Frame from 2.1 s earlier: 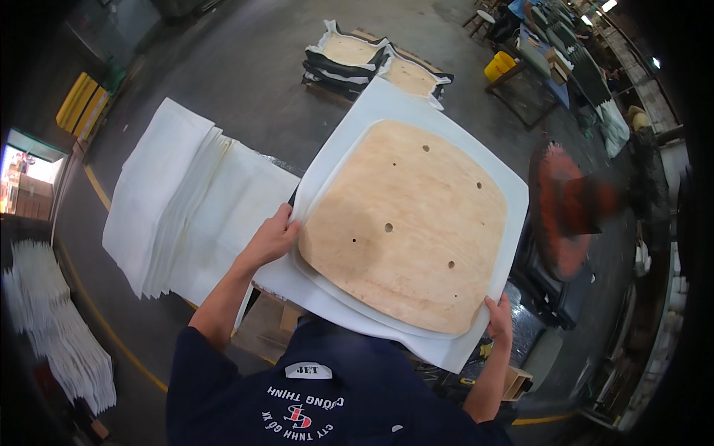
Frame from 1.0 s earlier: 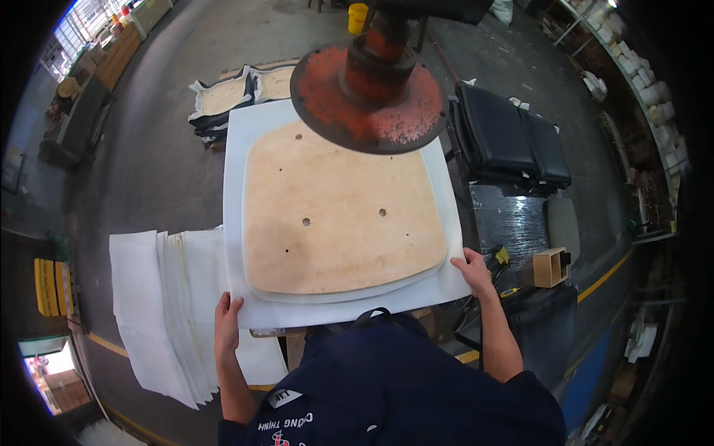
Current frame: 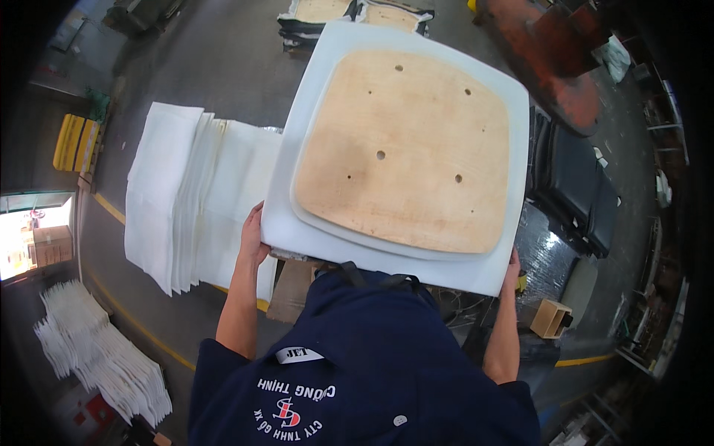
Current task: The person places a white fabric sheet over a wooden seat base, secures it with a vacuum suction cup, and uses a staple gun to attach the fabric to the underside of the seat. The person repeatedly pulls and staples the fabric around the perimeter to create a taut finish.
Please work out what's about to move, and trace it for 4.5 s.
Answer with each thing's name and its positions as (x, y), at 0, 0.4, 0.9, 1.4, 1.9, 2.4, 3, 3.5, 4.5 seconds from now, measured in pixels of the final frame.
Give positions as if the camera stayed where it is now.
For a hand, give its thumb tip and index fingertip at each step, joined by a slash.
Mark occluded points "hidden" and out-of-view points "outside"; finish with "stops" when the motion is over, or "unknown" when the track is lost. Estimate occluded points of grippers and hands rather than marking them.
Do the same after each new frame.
left hand: (265, 206)/(273, 200) (278, 196)/(283, 188) (275, 196)/(273, 185) (274, 178)/(275, 183) (302, 115)/(298, 122) (304, 117)/(310, 119) (295, 135)/(289, 131) (307, 123)/(306, 118) (305, 126)/(301, 130)
right hand: (504, 248)/(506, 241) (507, 237)/(509, 231) (504, 232)/(503, 224) (506, 218)/(502, 215) (513, 157)/(510, 155) (516, 154)/(514, 152) (524, 194)/(519, 195) (516, 182)/(516, 185) (511, 178)/(510, 172)

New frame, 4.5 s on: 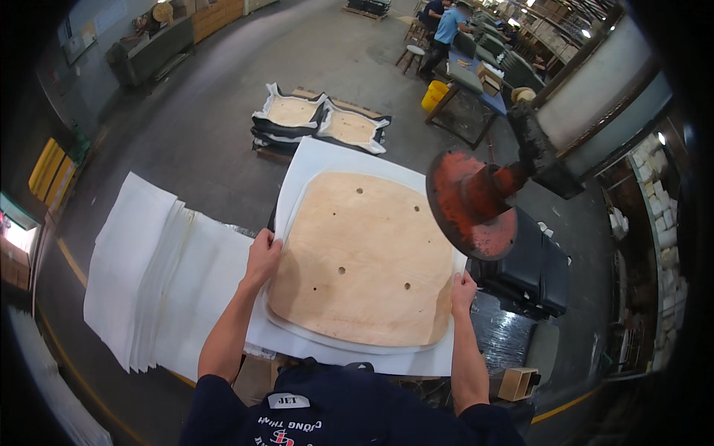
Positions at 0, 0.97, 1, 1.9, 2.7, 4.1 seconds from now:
left hand: (277, 240)/(273, 243) (258, 308)/(259, 299) (258, 309)/(259, 299) (254, 315)/(241, 301) (306, 222)/(289, 204) (303, 223)/(292, 205)
right hand: (457, 276)/(456, 271) (462, 340)/(452, 338) (462, 340)/(451, 338) (454, 348)/(455, 338) (453, 258)/(464, 250) (448, 247)/(453, 238)

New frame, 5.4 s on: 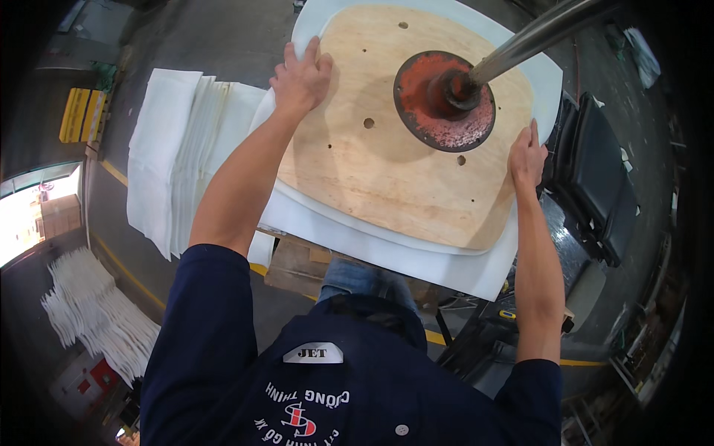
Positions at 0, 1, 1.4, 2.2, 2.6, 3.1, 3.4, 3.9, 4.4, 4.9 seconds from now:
left hand: (327, 57)/(314, 39) (331, 70)/(328, 47) (335, 73)/(329, 52) (340, 82)/(333, 62) (332, 83)/(326, 64) (332, 85)/(326, 67) (292, 75)/(288, 58) (254, 183)/(258, 184) (246, 200)/(250, 209) (285, 219)/(293, 203)
right hand: (528, 129)/(536, 122) (513, 134)/(523, 119) (512, 137)/(522, 121) (462, 24)/(468, 8) unknown

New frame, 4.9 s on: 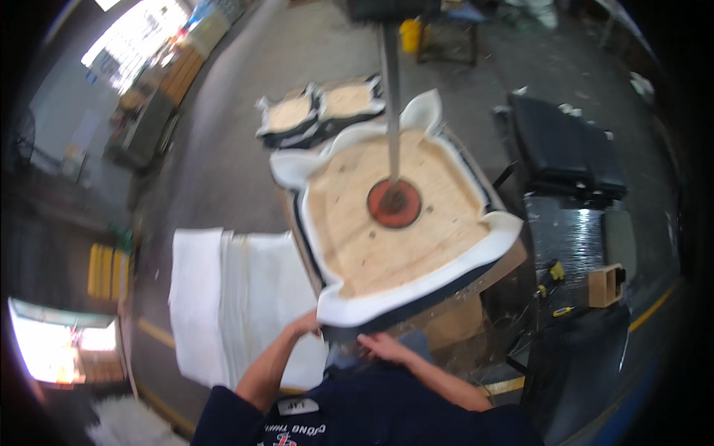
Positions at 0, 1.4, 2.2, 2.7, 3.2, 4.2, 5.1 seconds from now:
plywood seat with white padding and black cover: (388, 217) (391, 216) (390, 212) (404, 211) (393, 216) stops
left hand: (334, 319)/(336, 308) (358, 313)/(359, 321) (326, 309)/(336, 315) (415, 320)/(424, 330) (446, 317)/(454, 328) (445, 316)/(447, 331) (439, 309)/(438, 327)
right hand: (357, 338)/(354, 344) (368, 315)/(369, 326) (442, 313)/(432, 318) (501, 273)/(501, 268) (455, 310)/(455, 324) (454, 295)/(452, 309) (455, 290)/(453, 300)

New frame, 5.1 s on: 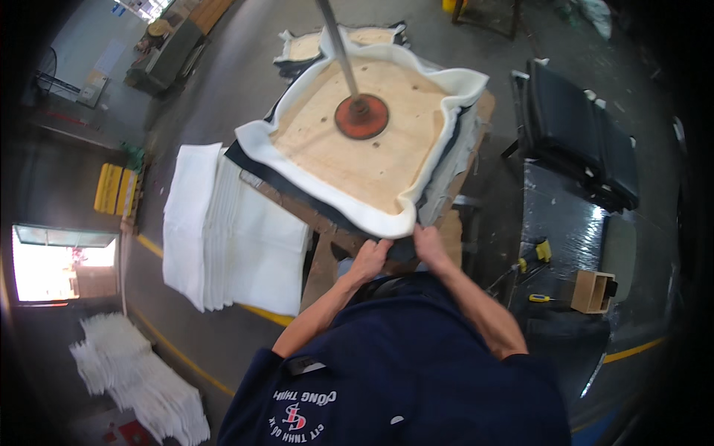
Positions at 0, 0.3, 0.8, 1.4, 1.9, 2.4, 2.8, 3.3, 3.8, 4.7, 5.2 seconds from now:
plywood seat with white padding and black cover: (357, 129) (359, 131) (360, 136) (373, 151) (365, 134) (365, 133) (366, 129) (365, 128) (367, 128) (368, 132) (362, 127)
left hand: (388, 238)/(386, 259) (371, 251)/(365, 277) (222, 213)/(230, 218) (236, 194)/(240, 193) (299, 219)/(304, 222) (356, 238)/(364, 257) (366, 252)/(379, 258) (375, 241)/(386, 260) (371, 241)/(377, 265) (378, 248)/(380, 273) (403, 236)/(405, 261)
right hand: (410, 222)/(409, 235) (413, 218)/(403, 229) (503, 165)/(493, 172) (458, 269)/(454, 275) (377, 258)/(377, 258) (376, 248)/(369, 254) (390, 248)/(387, 256) (386, 248)/(387, 258) (379, 247)/(379, 258) (388, 250)/(384, 260) (411, 231)/(408, 249)

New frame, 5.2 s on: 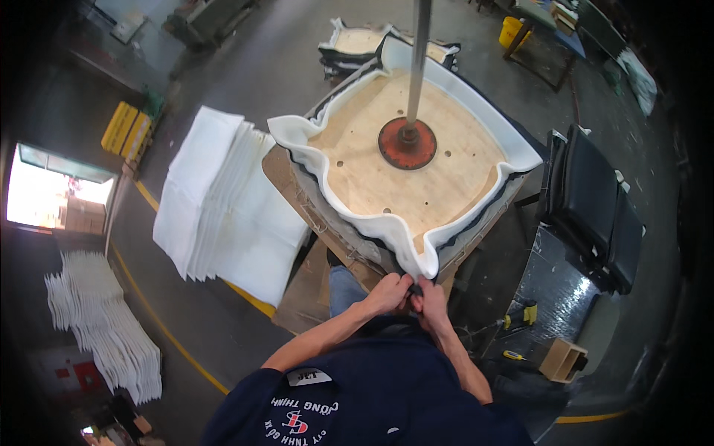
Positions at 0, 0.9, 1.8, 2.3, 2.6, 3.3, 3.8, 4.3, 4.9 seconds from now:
left hand: (412, 276)/(407, 299) (361, 265)/(363, 274) (380, 261)/(377, 282) (367, 261)/(370, 267) (364, 264)/(370, 272) (358, 263)/(360, 260) (345, 260)/(343, 276) (318, 243)/(324, 249) (369, 245)/(369, 233)
right hand: (421, 274)/(413, 290) (386, 283)/(378, 290) (383, 268)/(376, 286) (381, 266)/(377, 287) (368, 273)/(366, 288) (378, 259)/(382, 268) (361, 271)/(364, 271) (359, 266)/(358, 272) (387, 253)/(388, 243)

